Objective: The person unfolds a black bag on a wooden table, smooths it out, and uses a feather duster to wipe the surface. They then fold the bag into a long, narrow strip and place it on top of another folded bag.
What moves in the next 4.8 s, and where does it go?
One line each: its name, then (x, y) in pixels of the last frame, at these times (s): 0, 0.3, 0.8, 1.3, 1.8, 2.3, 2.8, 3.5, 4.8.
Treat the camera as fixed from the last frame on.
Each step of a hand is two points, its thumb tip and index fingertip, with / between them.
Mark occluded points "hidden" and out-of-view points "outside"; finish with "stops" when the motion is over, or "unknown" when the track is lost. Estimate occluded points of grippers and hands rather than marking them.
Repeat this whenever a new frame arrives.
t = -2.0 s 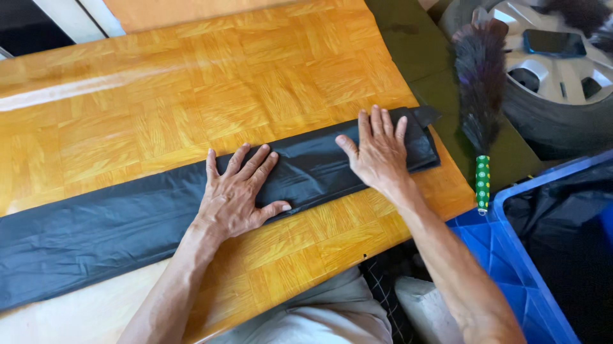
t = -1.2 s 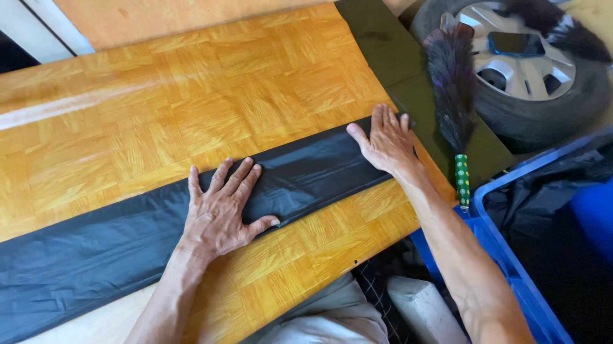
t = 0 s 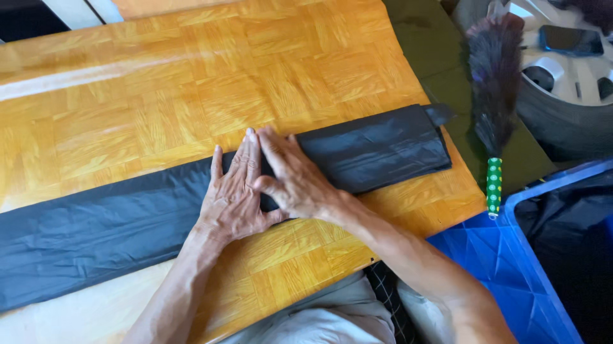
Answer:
long black folded fabric strip: (206, 199) (204, 200) (201, 202) (197, 203) (195, 205) (196, 202) (186, 206) (185, 211) (215, 201)
left hand: (290, 212)/(255, 137) (294, 218)/(272, 145) (295, 217)/(270, 146) (271, 212)/(236, 155) (258, 218)/(216, 159) (194, 217)/(157, 170) (164, 204)/(145, 169) (131, 219)/(106, 186) (58, 230)/(7, 198)
right hand: (252, 191)/(257, 133) (313, 163)/(331, 119) (292, 160)/(305, 113) (256, 174)/(257, 135) (218, 204)/(216, 150) (219, 204)/(207, 159) (166, 252)/(146, 180) (130, 270)/(113, 195) (122, 270)/(96, 197)

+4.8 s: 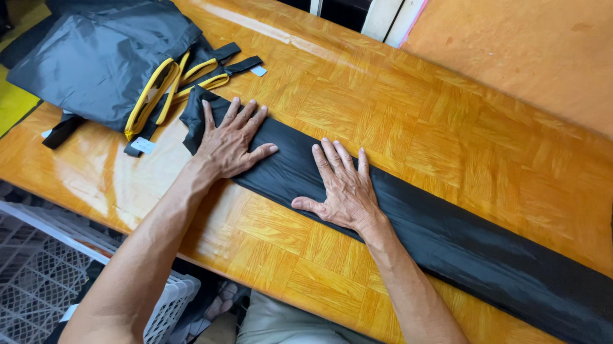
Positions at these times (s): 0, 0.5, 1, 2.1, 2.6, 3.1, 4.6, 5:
long black folded fabric strip: (383, 212) (380, 206) (356, 195) (367, 201) (384, 208) (386, 215) (386, 207) (372, 204)
left hand: (278, 148)/(266, 107) (279, 152)/(258, 95) (328, 207)/(327, 142) (392, 242)/(402, 184) (409, 240)/(404, 185) (514, 292)/(516, 269) (524, 300)/(546, 265) (516, 300)/(547, 263)
right hand: (293, 206)/(315, 147) (291, 213)/(315, 147) (313, 227)/(346, 157) (426, 268)/(473, 213) (490, 280)/(543, 246) (534, 278)/(559, 248) (573, 300)/(589, 312) (531, 295)/(553, 292)

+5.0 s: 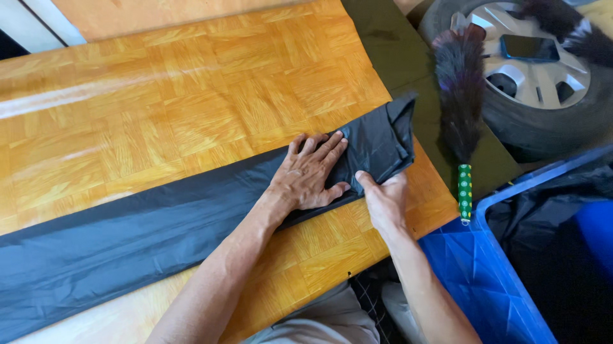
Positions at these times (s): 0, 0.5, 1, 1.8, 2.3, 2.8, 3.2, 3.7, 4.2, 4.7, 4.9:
long black folded fabric strip: (182, 220) (159, 229) (157, 231) (154, 231) (145, 236) (141, 236) (143, 234) (139, 239) (133, 241) (123, 244) (127, 241)
left hand: (344, 191)/(344, 142) (288, 112)/(297, 110) (306, 153)/(301, 141) (280, 145)/(287, 136) (279, 182)/(286, 155) (276, 190)/(300, 164) (276, 188)/(300, 164) (278, 188)/(297, 165) (279, 184)/(283, 152) (278, 214)/(265, 165) (282, 211)/(267, 162)
right hand: (357, 172)/(367, 157) (345, 199)/(315, 162) (322, 160)/(324, 130) (288, 174)/(298, 140) (288, 175)/(297, 139) (295, 176)/(315, 127) (335, 120)/(336, 126) (327, 133)/(334, 115) (283, 166)/(290, 135) (274, 175)/(289, 139) (275, 173)/(290, 136)

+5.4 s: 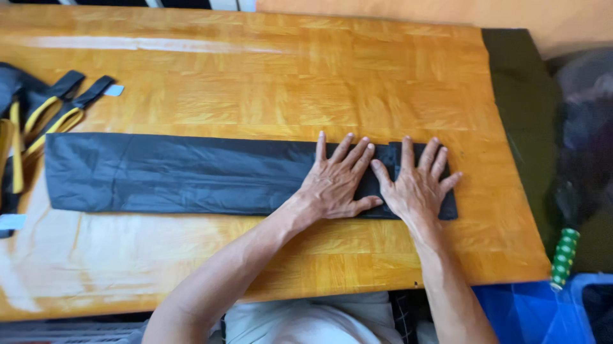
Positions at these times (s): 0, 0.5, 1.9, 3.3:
long black folded fabric strip: (251, 177) (261, 179) (265, 175) (256, 179)
black pouch with yellow trim: (8, 110) (8, 110) (39, 61) (414, 95)
left hand: (379, 202)/(373, 148) (321, 178)/(306, 133) (165, 91)/(138, 73) (381, 116)/(380, 94)
right hand: (377, 162)/(409, 140) (372, 166)/(408, 142) (364, 170)/(409, 142) (365, 169)/(409, 163)

